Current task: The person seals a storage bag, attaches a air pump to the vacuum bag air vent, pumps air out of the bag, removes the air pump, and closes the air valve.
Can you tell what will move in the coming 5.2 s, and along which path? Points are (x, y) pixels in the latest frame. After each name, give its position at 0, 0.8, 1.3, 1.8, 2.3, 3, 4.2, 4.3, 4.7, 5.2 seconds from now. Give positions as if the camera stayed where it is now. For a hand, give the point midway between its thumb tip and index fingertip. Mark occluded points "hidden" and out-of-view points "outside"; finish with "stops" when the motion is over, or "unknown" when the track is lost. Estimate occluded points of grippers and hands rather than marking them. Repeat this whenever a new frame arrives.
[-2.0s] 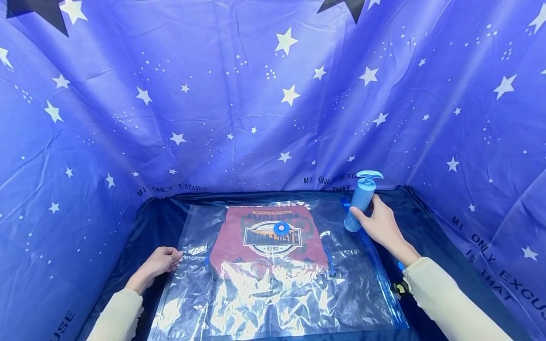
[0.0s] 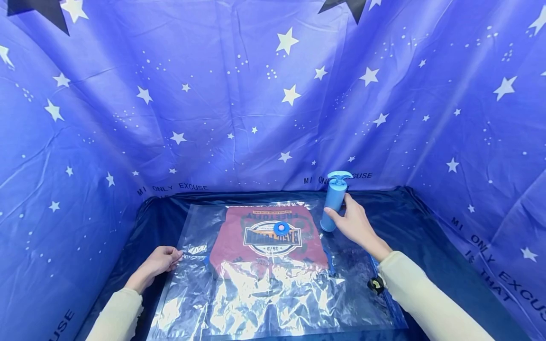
blue hand air pump: (334, 202) (321, 201) (308, 200) (291, 199) (280, 202) stops
left hand: (185, 258) (185, 259) (186, 259) (186, 259) (186, 258) (186, 242) (288, 212) stops
right hand: (339, 202) (326, 201) (313, 200) (295, 200) (284, 202) (281, 205) (281, 205) (282, 203) (285, 190) (283, 190)

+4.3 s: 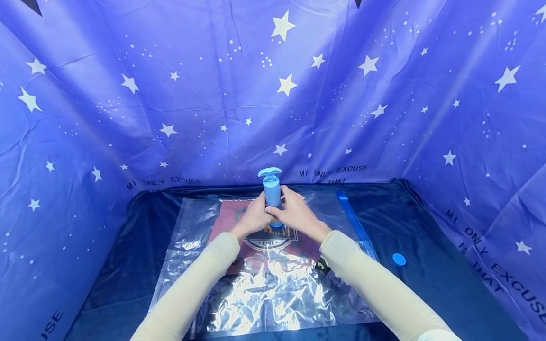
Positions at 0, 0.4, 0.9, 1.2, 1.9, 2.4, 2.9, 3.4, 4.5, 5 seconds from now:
right hand: (277, 198) (281, 185) stops

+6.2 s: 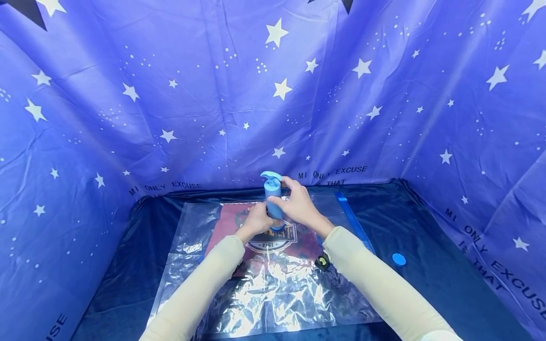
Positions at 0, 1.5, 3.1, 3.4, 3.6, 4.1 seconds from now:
left hand: (286, 217) (289, 201) (289, 215) stops
right hand: (278, 190) (282, 183) (276, 146) (277, 119) (277, 120) (278, 175)

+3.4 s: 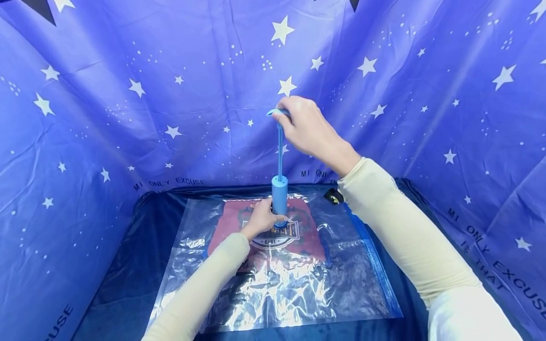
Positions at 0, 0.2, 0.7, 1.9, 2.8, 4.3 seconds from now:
right hand: (282, 117) (283, 118) (281, 172) (280, 169) (281, 164) (283, 151)

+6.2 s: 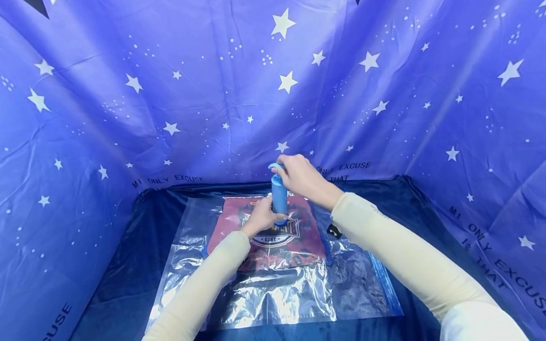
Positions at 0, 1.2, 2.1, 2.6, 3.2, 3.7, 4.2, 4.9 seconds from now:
right hand: (282, 168) (281, 143) (282, 168) (281, 117) (282, 162) (282, 122) (282, 171) (282, 138)

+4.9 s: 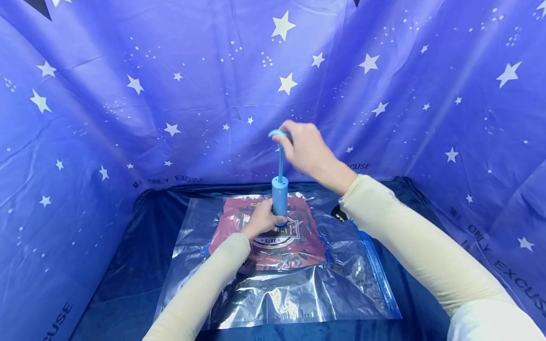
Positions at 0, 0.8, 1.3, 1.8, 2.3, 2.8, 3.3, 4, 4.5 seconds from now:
right hand: (282, 139) (280, 127) (282, 124) (282, 176) (279, 133) (279, 115) (279, 147) (282, 171) (281, 142)

